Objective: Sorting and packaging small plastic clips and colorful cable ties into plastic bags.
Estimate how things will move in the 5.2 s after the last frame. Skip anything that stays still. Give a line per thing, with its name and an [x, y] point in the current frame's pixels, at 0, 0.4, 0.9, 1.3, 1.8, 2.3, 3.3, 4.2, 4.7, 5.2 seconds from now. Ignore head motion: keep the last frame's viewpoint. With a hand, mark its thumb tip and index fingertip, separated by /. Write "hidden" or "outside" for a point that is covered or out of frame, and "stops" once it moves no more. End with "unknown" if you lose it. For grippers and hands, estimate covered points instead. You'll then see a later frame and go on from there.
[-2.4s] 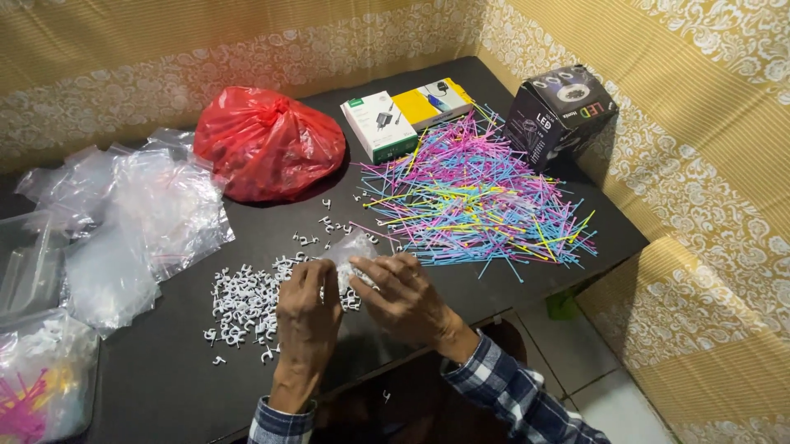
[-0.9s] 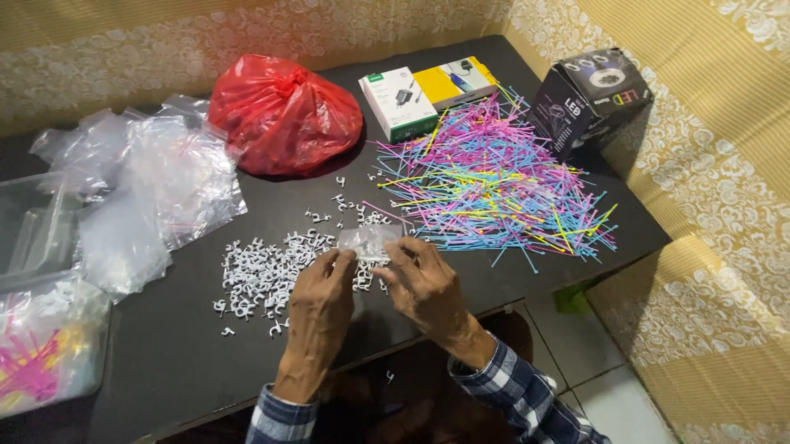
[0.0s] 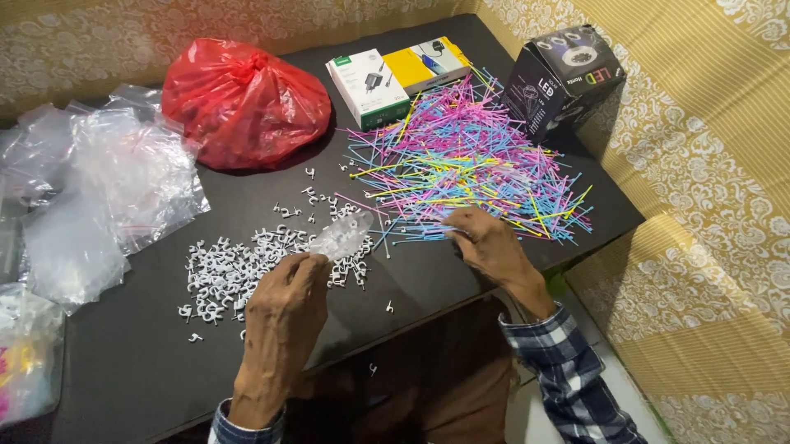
small clear plastic bag of clips: [342, 237] [344, 239] [339, 243] [333, 244] [333, 244] [333, 243] [334, 243] [336, 239] [342, 258] [346, 263]
small bunch of blue cable ties: [426, 232] [423, 228] [450, 221] [464, 191] [457, 184] [456, 183] [470, 184] [389, 218] [362, 249] [355, 255]
left hand: [323, 267]/[321, 266] [331, 266]/[326, 266] [324, 268]/[320, 270] [318, 268]/[313, 275] [314, 269]/[312, 272] [317, 271]/[313, 274] [316, 266]/[313, 267] [315, 263]/[318, 270] [321, 274]/[327, 277] [327, 280]/[333, 281]
right hand: [447, 235]/[444, 225] [463, 231]/[445, 222] [452, 213]/[449, 211] [454, 191]/[449, 186] [448, 182]/[442, 186] [446, 182]/[444, 180] [454, 193]/[452, 192] [366, 228]/[363, 222] [362, 253]/[348, 253] [356, 259]/[343, 262]

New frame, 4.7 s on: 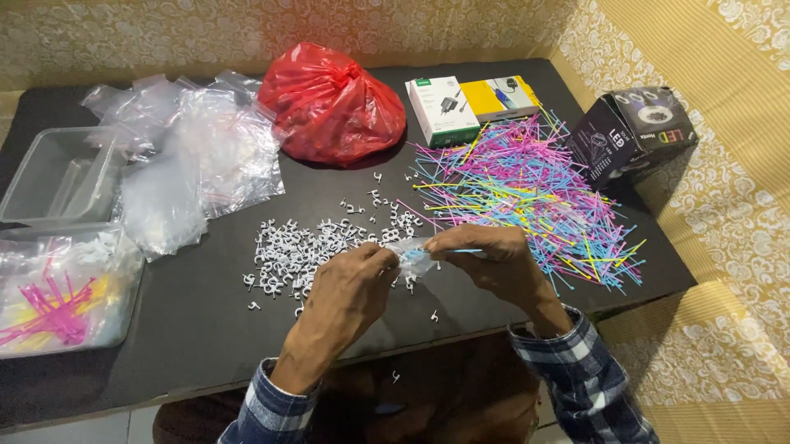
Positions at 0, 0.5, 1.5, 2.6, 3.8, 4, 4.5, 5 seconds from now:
small clear plastic bag of clips: [411, 258] [418, 263] [412, 245] [413, 245] [414, 257] [411, 243] [426, 240] [426, 241]
blue cable tie: hidden hidden hidden [512, 195] [420, 244] hidden hidden hidden
left hand: [389, 269]/[394, 272] [395, 275]/[400, 278] [386, 263]/[388, 264] [389, 260]/[394, 260] [401, 263]/[403, 264] [402, 262]/[404, 263] [410, 258]/[413, 258] [408, 262]/[404, 259]
right hand: [439, 255]/[429, 252] [428, 261]/[419, 261] [465, 227]/[456, 219] [502, 200]/[507, 182] [423, 245]/[418, 242] [426, 248]/[422, 241] [465, 231]/[453, 222] [501, 244]/[495, 240]

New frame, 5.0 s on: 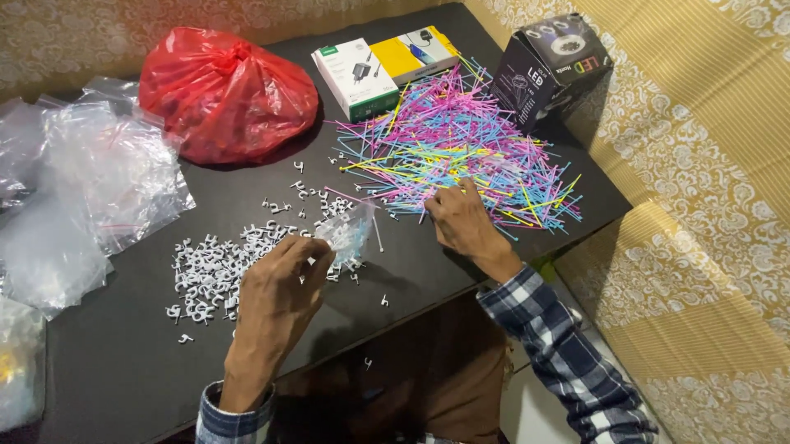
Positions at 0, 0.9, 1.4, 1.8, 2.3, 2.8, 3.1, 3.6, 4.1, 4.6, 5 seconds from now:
small clear plastic bag of clips: [347, 233] [337, 238] [335, 236] [333, 238] [341, 235] [342, 234] [342, 235] [340, 235] [338, 234] [331, 241] [324, 251]
few blue cable ties: hidden hidden hidden hidden [440, 198] [449, 193] [454, 190] [462, 184] [461, 179] [461, 197] [456, 195]
left hand: [332, 260]/[327, 257] [319, 257]/[322, 260] [317, 258]/[320, 262] [313, 259]/[316, 263] [321, 258]/[324, 262] [323, 258]/[325, 262] [323, 257]/[326, 261] [324, 258]/[320, 261] [322, 259]/[317, 262] [316, 264]/[309, 265] [305, 269]/[307, 274]
right hand: [441, 211]/[434, 208] [391, 233]/[389, 230] [408, 215]/[403, 210] [390, 214]/[392, 209] [443, 204]/[430, 194] [449, 206]/[447, 213] [445, 223]/[438, 206] [452, 194]/[446, 181] [450, 183]/[449, 187] [447, 200]/[446, 200] [436, 211]/[434, 201]

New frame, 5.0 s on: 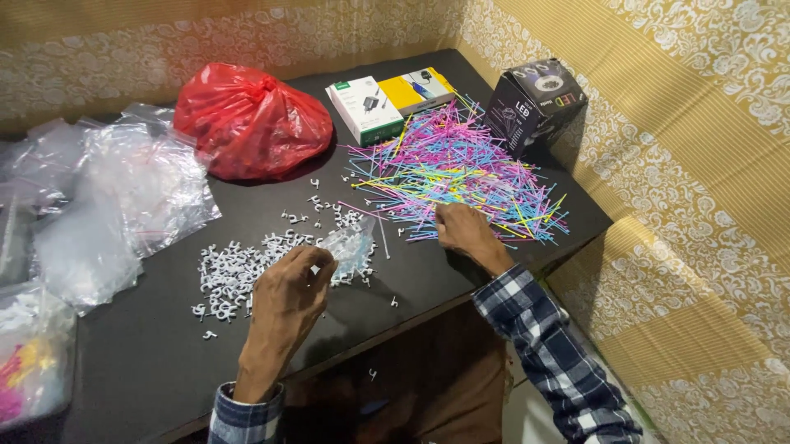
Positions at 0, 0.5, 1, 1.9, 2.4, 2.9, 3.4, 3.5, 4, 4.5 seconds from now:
few blue cable ties: [459, 208] [453, 205] [375, 212] hidden hidden hidden hidden hidden hidden hidden
right hand: [439, 225]/[437, 217] [447, 207]/[443, 198] [366, 223]/[365, 215] [429, 217]/[430, 209] [451, 221]/[451, 225] [440, 216]/[446, 214] [453, 207]/[449, 202] [441, 225]/[445, 220] [445, 222]/[442, 213] [422, 226]/[418, 223]

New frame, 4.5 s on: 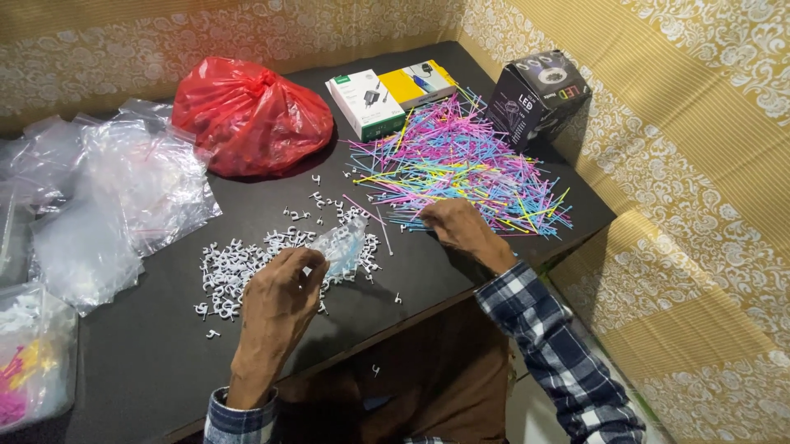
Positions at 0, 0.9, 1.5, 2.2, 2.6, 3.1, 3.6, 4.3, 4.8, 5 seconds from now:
small clear plastic bag of clips: [339, 248] [333, 246] [336, 249] [330, 249] [337, 248] [341, 250] [342, 256] [356, 252] stops
few blue cable ties: hidden hidden hidden [430, 212] [439, 193] [395, 217] [347, 246] hidden hidden hidden
left hand: [323, 265]/[324, 269] [317, 265]/[319, 270] [318, 264]/[320, 269] [311, 265]/[313, 269] [320, 264]/[320, 269] [323, 267]/[327, 271] [329, 269]/[330, 271] [337, 268]/[339, 272] stops
right hand: [425, 223]/[421, 219] [424, 220]/[424, 213] [415, 224]/[414, 210] [428, 214]/[423, 204] [435, 200]/[433, 186] [387, 225]/[384, 218] [347, 248]/[334, 233] [425, 236]/[423, 226] [414, 221]/[417, 214] [423, 215]/[425, 209]

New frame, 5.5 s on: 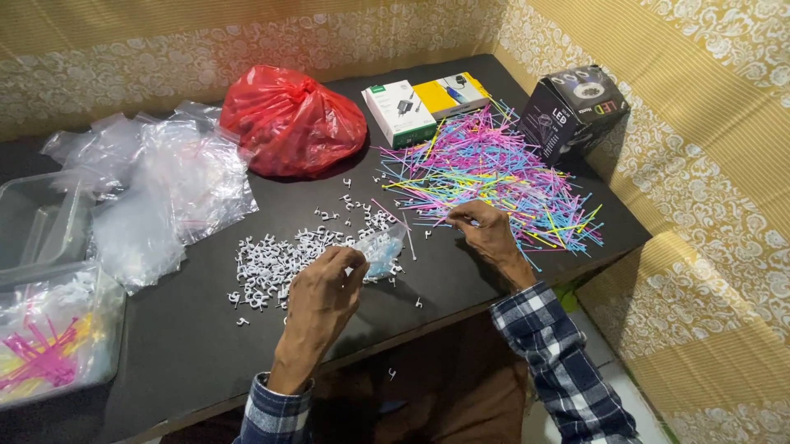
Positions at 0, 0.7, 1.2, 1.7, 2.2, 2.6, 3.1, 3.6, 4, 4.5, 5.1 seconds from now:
small clear plastic bag of clips: [380, 249] [376, 249] [368, 261] [369, 262] [370, 258] [375, 256] [374, 261] [386, 254] [382, 249] [377, 252] [375, 252]
thin blue cable ties: [449, 221] [391, 234] [367, 251] hidden hidden hidden hidden hidden hidden hidden hidden
right hand: [449, 220]/[450, 215] [406, 228]/[392, 226] [386, 240]/[382, 243] [383, 235]/[373, 245] [375, 239]/[358, 242] [394, 233]/[383, 211] [476, 228]/[478, 216] [471, 210]/[468, 207] [468, 217]/[465, 212] [465, 206]/[465, 199] [483, 213]/[474, 202]

